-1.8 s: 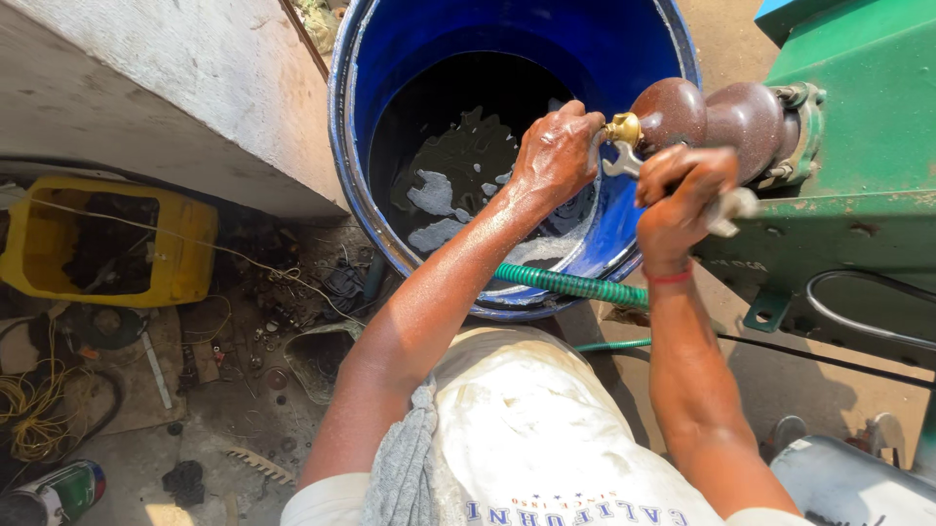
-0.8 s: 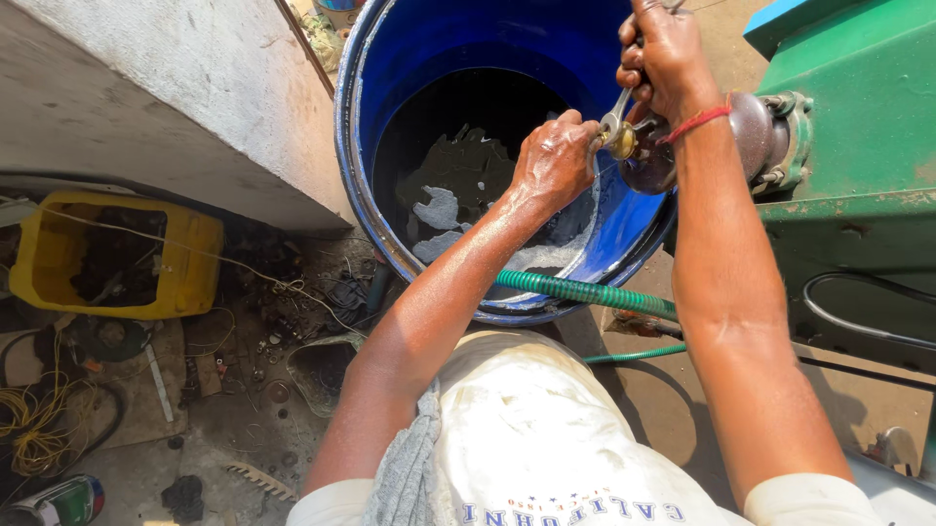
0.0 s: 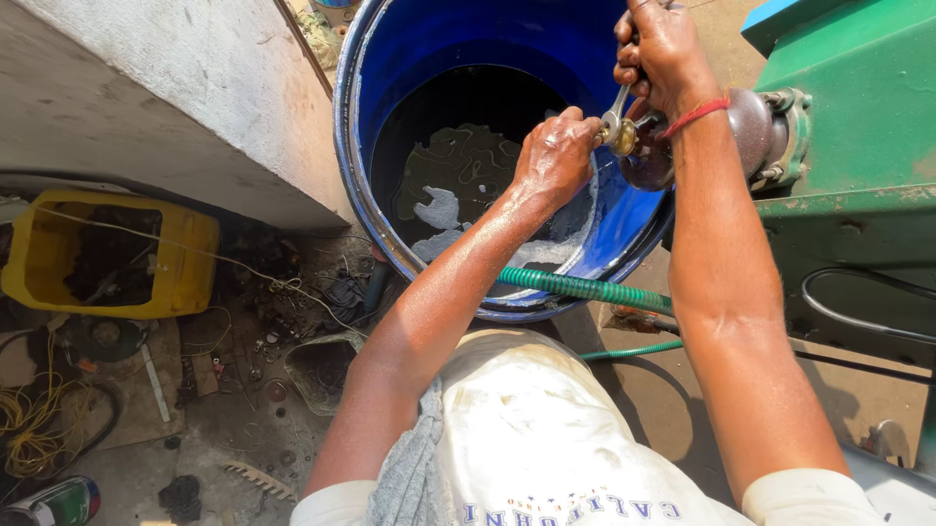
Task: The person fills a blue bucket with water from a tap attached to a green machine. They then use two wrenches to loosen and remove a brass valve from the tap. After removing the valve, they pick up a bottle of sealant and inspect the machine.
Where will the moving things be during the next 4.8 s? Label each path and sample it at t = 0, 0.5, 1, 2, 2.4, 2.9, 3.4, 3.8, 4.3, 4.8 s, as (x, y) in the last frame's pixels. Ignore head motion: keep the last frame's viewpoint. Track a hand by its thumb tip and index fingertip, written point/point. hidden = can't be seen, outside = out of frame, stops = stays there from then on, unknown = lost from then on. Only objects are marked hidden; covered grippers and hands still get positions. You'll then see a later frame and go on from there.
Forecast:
steel open-ended wrench: (638, 66) (632, 183) (611, 70) (626, 69) (642, 181) (603, 261) (340, 200) (346, 212) (341, 203) (397, 330)
left hand: (595, 143)/(593, 139) (594, 144)/(592, 141) (595, 143)/(593, 138) (593, 144)/(591, 137) (598, 149)/(592, 143) (562, 255)/(572, 213) (360, 241)/(354, 215) (350, 229)/(350, 216) (328, 189)/(328, 173) (401, 234)/(404, 213)
right hand: outside/(633, 44) (647, 208)/(628, 213) (597, 7)/(611, 49) outside/(625, 43) (644, 194)/(612, 204) (613, 220)/(595, 239) (347, 179)/(364, 183) (352, 206)/(374, 197) (364, 229)/(378, 229) (497, 344)/(500, 338)

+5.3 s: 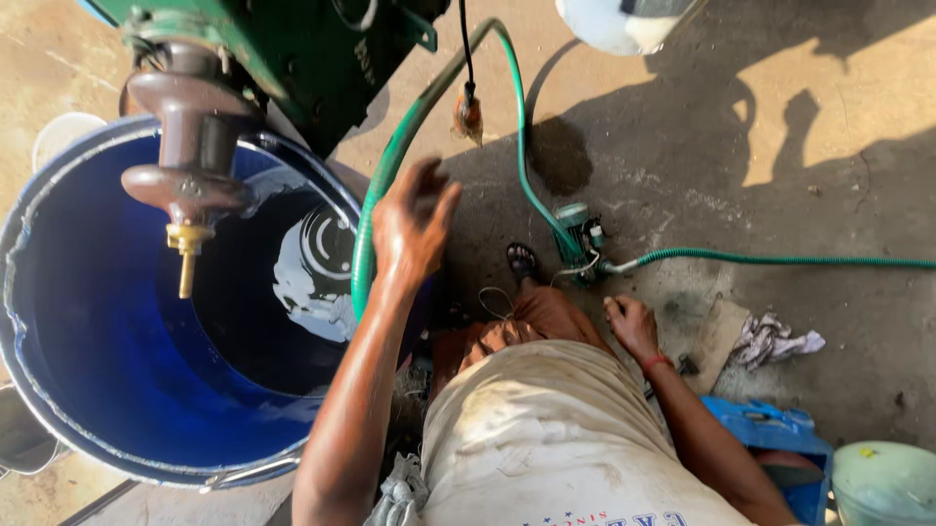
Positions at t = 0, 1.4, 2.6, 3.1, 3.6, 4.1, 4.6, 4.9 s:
orange hoist pendant control: (468, 117) (622, 290) (705, 312) (696, 310) (675, 313) (669, 317) (650, 293) (655, 267)
green transformer with brown bushings: (292, 58) (292, 58) (292, 58) (340, 42) (334, 16) (309, 21) (254, 56) (268, 27)
left hand: (448, 189)/(428, 158) (594, 93)/(572, 86) (516, 226)/(508, 200) (204, 193)/(156, 190) (231, 183)/(168, 180) (233, 182)/(162, 176) (204, 187)/(143, 185) (172, 184)/(180, 195)
right hand: (602, 292)/(607, 304) (642, 291)/(650, 255) (710, 317)/(717, 292) (699, 312)/(707, 294) (682, 315)/(690, 298) (679, 311)/(686, 293) (669, 295)/(671, 286) (686, 268)/(689, 247)

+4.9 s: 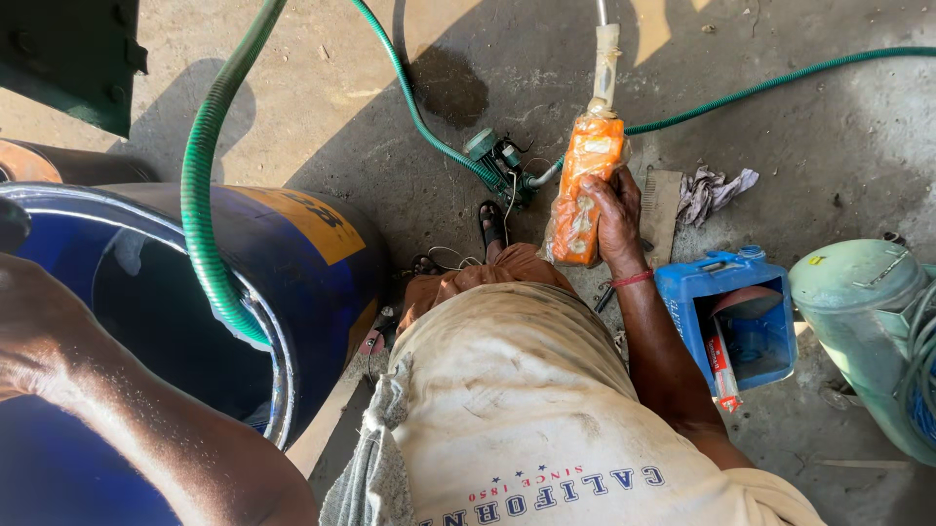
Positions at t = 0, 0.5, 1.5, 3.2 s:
orange hoist pendant control: (586, 187) (575, 197) (630, 188) hidden
green transformer with brown bushings: (66, 58) (89, 44) (32, 28) outside
left hand: outside/(17, 279) (32, 226)/(38, 235) (67, 201)/outside outside
right hand: (591, 182)/(592, 158) (595, 230)/(579, 173) (624, 221)/(644, 156) unknown

